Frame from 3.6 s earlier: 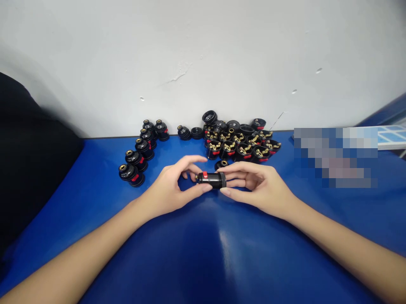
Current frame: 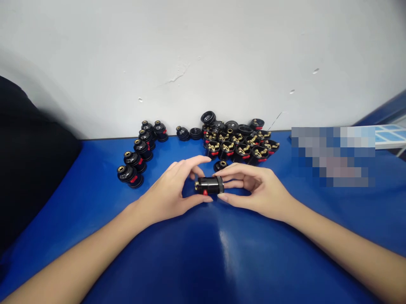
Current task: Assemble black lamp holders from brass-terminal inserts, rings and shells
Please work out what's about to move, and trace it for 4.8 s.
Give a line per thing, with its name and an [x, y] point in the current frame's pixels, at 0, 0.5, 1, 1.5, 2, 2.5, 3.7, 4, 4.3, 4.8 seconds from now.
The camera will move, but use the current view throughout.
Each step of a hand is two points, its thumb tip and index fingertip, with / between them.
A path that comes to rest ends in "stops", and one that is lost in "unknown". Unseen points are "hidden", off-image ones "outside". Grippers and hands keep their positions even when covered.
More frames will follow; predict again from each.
black lamp holder body with red switch and brass terminals: [208, 186] [208, 186] [209, 186] [209, 187] [208, 188] [212, 189] [224, 182] [225, 174] [222, 176] [220, 178]
black threaded ring: [221, 185] [221, 186] [221, 186] [221, 188] [220, 188] [223, 190] [231, 180] stops
black domed cap with brass nut: [220, 165] [220, 165] [220, 165] [220, 165] [220, 165] [220, 165] [205, 182] [202, 185] [196, 169] [204, 177]
left hand: [211, 198]/[212, 163] [211, 197]/[208, 160] [210, 196]/[211, 163] [209, 192]/[209, 163] [210, 195]/[198, 183] [211, 193]/[205, 169] [204, 190]/[212, 176] [206, 194]/[215, 179] [199, 175]/[205, 158] [209, 181]/[210, 169]
right hand: [221, 200]/[214, 177] [220, 200]/[215, 178] [221, 200]/[215, 178] [221, 202]/[215, 180] [220, 202]/[214, 181] [222, 198]/[215, 188] [222, 192]/[221, 179] [226, 186]/[222, 175] [225, 187]/[216, 172] [222, 188]/[220, 174]

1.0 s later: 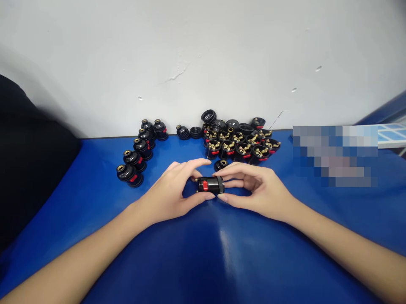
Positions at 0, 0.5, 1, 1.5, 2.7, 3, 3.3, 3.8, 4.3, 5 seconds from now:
black lamp holder body with red switch and brass terminals: [209, 185] [209, 186] [208, 187] [212, 188] [224, 181] [225, 173] [222, 175] [220, 177] [218, 180] [218, 180]
black threaded ring: [221, 185] [221, 187] [221, 187] [223, 190] [231, 179] [233, 177] [234, 178] [232, 177] [229, 180] [228, 179]
black domed cap with brass nut: [221, 165] [221, 165] [221, 165] [221, 165] [205, 181] [202, 185] [196, 168] [204, 176] [203, 178] [202, 180]
left hand: [210, 196]/[212, 163] [209, 191]/[209, 163] [210, 194]/[197, 182] [211, 193]/[205, 168] [204, 190]/[212, 175] [206, 193]/[215, 179] [199, 174]/[205, 157] [209, 180]/[210, 169] [209, 180]/[211, 172] [210, 193]/[212, 175]
right hand: [221, 199]/[216, 177] [221, 201]/[215, 179] [220, 202]/[214, 181] [222, 198]/[215, 187] [222, 192]/[221, 178] [226, 186]/[222, 174] [225, 186]/[216, 171] [223, 187]/[221, 173] [223, 191]/[219, 176] [222, 186]/[220, 173]

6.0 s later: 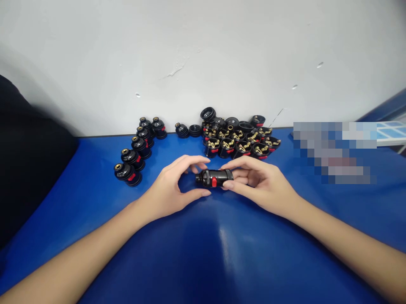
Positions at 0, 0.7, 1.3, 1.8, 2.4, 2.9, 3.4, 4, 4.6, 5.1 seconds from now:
black lamp holder body with red switch and brass terminals: [218, 178] [217, 177] [216, 179] [216, 180] [190, 170] [174, 154] [158, 140] stops
black threaded ring: [230, 177] [228, 175] [227, 177] [227, 178] hidden hidden hidden [160, 145] stops
black domed cap with brass nut: [203, 178] [202, 177] [201, 179] [201, 180] [189, 166] [172, 149] [155, 133] stops
black lamp holder body with red switch and brass terminals: [213, 147] [213, 147] [213, 147] [213, 147] [213, 147] [213, 147] [213, 147] [213, 147] [213, 147] [198, 168]
left hand: [212, 193]/[211, 164] [210, 186]/[207, 162] [211, 188]/[211, 175] [211, 190]/[209, 173] [196, 171]/[192, 166] [178, 158]/[181, 143] [187, 167]/[179, 149] [188, 172]/[187, 154] [189, 174]/[188, 155] [180, 170]/[187, 155]
right hand: [222, 186]/[222, 172] [222, 185]/[221, 170] [221, 189]/[220, 173] [222, 187]/[222, 173] [220, 188]/[212, 177] [220, 187]/[212, 178] [219, 187]/[212, 179] [220, 188]/[211, 179] [222, 168]/[212, 143] [220, 174]/[198, 162]

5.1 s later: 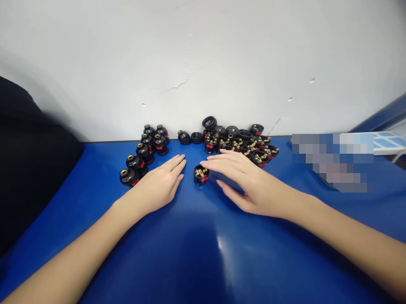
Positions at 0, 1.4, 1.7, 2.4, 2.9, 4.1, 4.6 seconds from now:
black domed cap with brass nut: hidden [199, 144] [220, 178] [208, 172] stops
black threaded ring: [197, 137] [197, 137] [197, 137] [196, 137] hidden [240, 178] [221, 179]
left hand: [183, 176]/[189, 162] [183, 176]/[187, 162] [184, 176]/[187, 160] [200, 186]/[204, 169] [199, 186]/[205, 169] [204, 195]/[208, 176] [205, 195]/[210, 176]
right hand: [222, 181]/[201, 169] [202, 141]/[195, 142] [228, 176]/[217, 176] [204, 142]/[200, 145] [200, 142]/[198, 147] [243, 190]/[245, 197] [229, 190]/[226, 193]

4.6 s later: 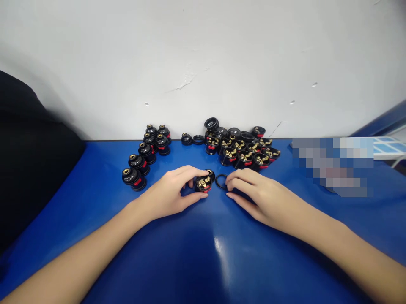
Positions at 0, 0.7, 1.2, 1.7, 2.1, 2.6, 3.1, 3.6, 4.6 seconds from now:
black lamp holder body with red switch and brass terminals: [202, 183] [203, 184] [207, 180] [209, 183] [210, 186] [211, 185] [210, 183] stops
black threaded ring: [223, 181] [227, 181] [227, 180] [226, 185] [227, 188] [227, 188] [225, 184] [225, 186] [229, 184]
left hand: [206, 195]/[211, 177] [206, 193]/[213, 179] [213, 189]/[211, 174] [215, 190]/[211, 175] [219, 188]/[214, 184] [218, 195]/[217, 180] [216, 191]/[214, 176] [217, 194]/[212, 180] [213, 185]/[212, 177]
right hand: [230, 192]/[227, 194] [230, 187]/[217, 175] [228, 191]/[230, 183] [226, 196]/[224, 177] [227, 196]/[225, 188] [226, 202]/[224, 184] [225, 191]/[220, 171] [223, 190]/[217, 185] [226, 196]/[223, 180]

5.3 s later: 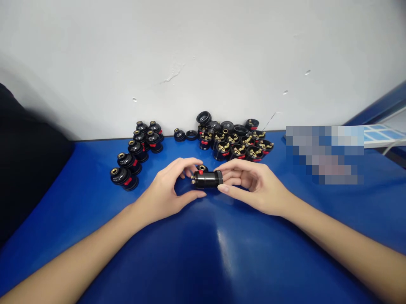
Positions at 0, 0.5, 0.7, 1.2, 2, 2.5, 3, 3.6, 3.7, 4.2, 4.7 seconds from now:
left hand: [206, 195]/[202, 165] [202, 185]/[201, 165] [207, 196]/[199, 155] [200, 181]/[199, 159] [208, 197]/[197, 150] [204, 188]/[198, 155] [209, 202]/[199, 150] [208, 196]/[199, 151] [213, 204]/[199, 152] [202, 181]/[202, 162] [206, 188]/[197, 159]
right hand: [218, 191]/[215, 176] [216, 195]/[214, 176] [217, 192]/[215, 175] [216, 198]/[214, 177] [217, 196]/[215, 176] [217, 197]/[214, 177] [217, 197]/[215, 177] [217, 198]/[214, 177] [217, 199]/[214, 179] [216, 200]/[212, 180] [217, 194]/[214, 176]

